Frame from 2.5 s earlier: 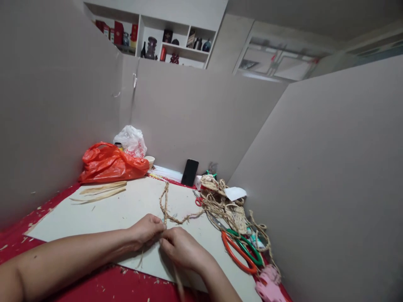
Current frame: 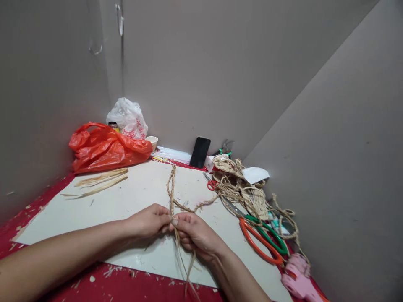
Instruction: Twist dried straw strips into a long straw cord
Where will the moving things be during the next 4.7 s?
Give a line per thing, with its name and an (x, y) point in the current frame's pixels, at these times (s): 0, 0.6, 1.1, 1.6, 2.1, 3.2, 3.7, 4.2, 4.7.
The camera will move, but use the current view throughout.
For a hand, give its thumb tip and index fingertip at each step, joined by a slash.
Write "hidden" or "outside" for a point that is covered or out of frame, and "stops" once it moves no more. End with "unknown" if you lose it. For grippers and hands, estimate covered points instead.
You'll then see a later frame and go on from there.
left hand: (175, 218)/(171, 230) (170, 221)/(162, 228) (171, 222)/(166, 232) (173, 221)/(169, 234) (174, 224)/(168, 233) (170, 222)/(167, 233) (168, 224)/(170, 237) (162, 232)/(162, 236) (165, 216)/(167, 222)
right hand: (171, 220)/(173, 229) (172, 224)/(175, 238) (164, 229)/(164, 245) (153, 265)/(158, 280) (166, 219)/(169, 239) (175, 224)/(169, 216) (167, 222)/(171, 238) unknown

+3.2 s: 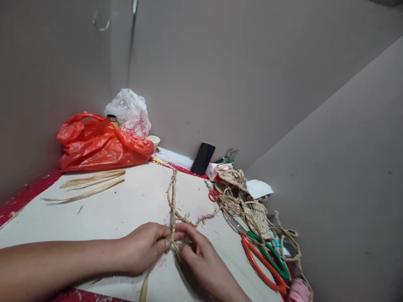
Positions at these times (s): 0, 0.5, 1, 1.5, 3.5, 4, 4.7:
wide dried straw strip: (89, 193) (89, 193) (89, 193) (89, 193) (170, 238) (166, 285) (163, 288)
left hand: (174, 242)/(169, 255) (171, 245)/(171, 260) (164, 256)/(163, 258) (169, 236)/(171, 242) unknown
right hand: (179, 245)/(172, 233) (171, 242)/(173, 261) unknown

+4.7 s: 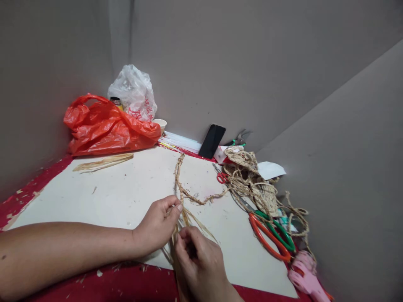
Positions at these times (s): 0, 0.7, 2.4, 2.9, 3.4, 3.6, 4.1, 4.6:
wide dried straw strip: (178, 256) (171, 254) (180, 245) (188, 263) (192, 268) (191, 266) (196, 263) (193, 263)
narrow dried straw strip: hidden hidden (190, 253) (126, 166) stops
left hand: (183, 206)/(181, 217) (184, 207)/(183, 217) (179, 208)/(175, 214) (183, 213)/(180, 219) (187, 214)/(182, 224) stops
right hand: (179, 240)/(178, 245) (173, 233)/(174, 245) (184, 269)/(183, 280) (171, 167)/(168, 177) (202, 223)/(193, 225) (202, 224)/(195, 216) (192, 222)/(194, 231) (193, 226)/(190, 226)

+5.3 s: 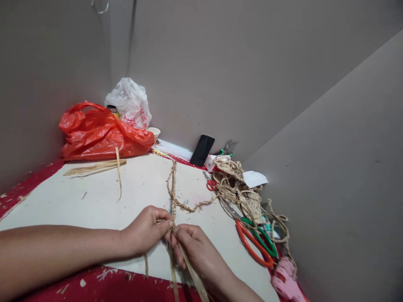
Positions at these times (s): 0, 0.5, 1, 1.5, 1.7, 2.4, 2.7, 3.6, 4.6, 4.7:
wide dried straw strip: (193, 273) (169, 276) (140, 256) (133, 264) (132, 263) (127, 259) (143, 264) (171, 267) hidden hidden
left hand: (176, 224)/(174, 237) (172, 225)/(170, 236) (175, 220)/(172, 223) (176, 219)/(172, 220) (179, 221)/(174, 221) (174, 225)/(177, 236) (174, 230)/(175, 240) (175, 228)/(172, 237) (173, 228)/(171, 235) (171, 228)/(169, 236)
right hand: (174, 229)/(172, 246) (170, 229)/(165, 239) (182, 223)/(182, 235) (173, 220)/(170, 233) (173, 222)/(173, 237) (174, 222)/(174, 240) (173, 223)/(178, 241) (174, 226)/(175, 240) (175, 234)/(175, 250) (177, 233)/(179, 249)

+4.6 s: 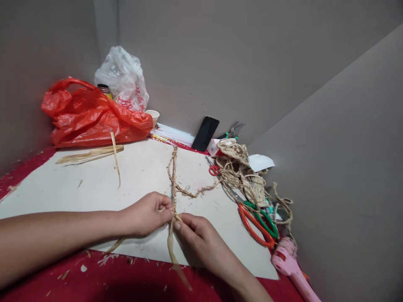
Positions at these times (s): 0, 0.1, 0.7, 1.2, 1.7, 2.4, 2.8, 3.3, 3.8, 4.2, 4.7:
left hand: (173, 215)/(171, 222) (171, 215)/(169, 222) (179, 218)/(173, 227) (180, 219)/(171, 222) (181, 219)/(173, 226) (171, 223)/(170, 234) (170, 237)/(175, 238) (175, 220)/(176, 231) (177, 221)/(174, 233) (176, 221)/(168, 229) (176, 223)/(171, 236)
right hand: (175, 220)/(176, 235) (177, 220)/(180, 235) (168, 224)/(162, 241) (157, 271)/(163, 283) (173, 214)/(176, 233) (175, 216)/(176, 232) (171, 218)/(176, 234) (176, 221)/(175, 233) (175, 224)/(175, 239) (175, 225)/(177, 240) (170, 227)/(168, 247)

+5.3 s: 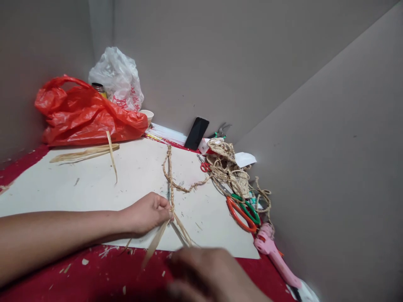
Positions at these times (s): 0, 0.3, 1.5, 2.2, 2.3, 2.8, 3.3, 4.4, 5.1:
narrow dried straw strip: (112, 156) (112, 156) (109, 159) (146, 229) (144, 231) (140, 225) hidden hidden hidden
left hand: (176, 216)/(169, 222) (178, 215)/(173, 225) (108, 140)/(107, 142) (170, 215)/(165, 212) (170, 217)/(165, 212) (172, 213)/(172, 208) (171, 213)/(166, 216) (168, 210)/(170, 206) (170, 213)/(165, 221)
right hand: (173, 265)/(177, 267) (172, 207)/(170, 220) (174, 205)/(183, 221) (177, 203)/(178, 220) (177, 203)/(179, 220) (177, 202)/(182, 219) (171, 203)/(172, 222) (169, 210)/(177, 223) (168, 213)/(176, 223)

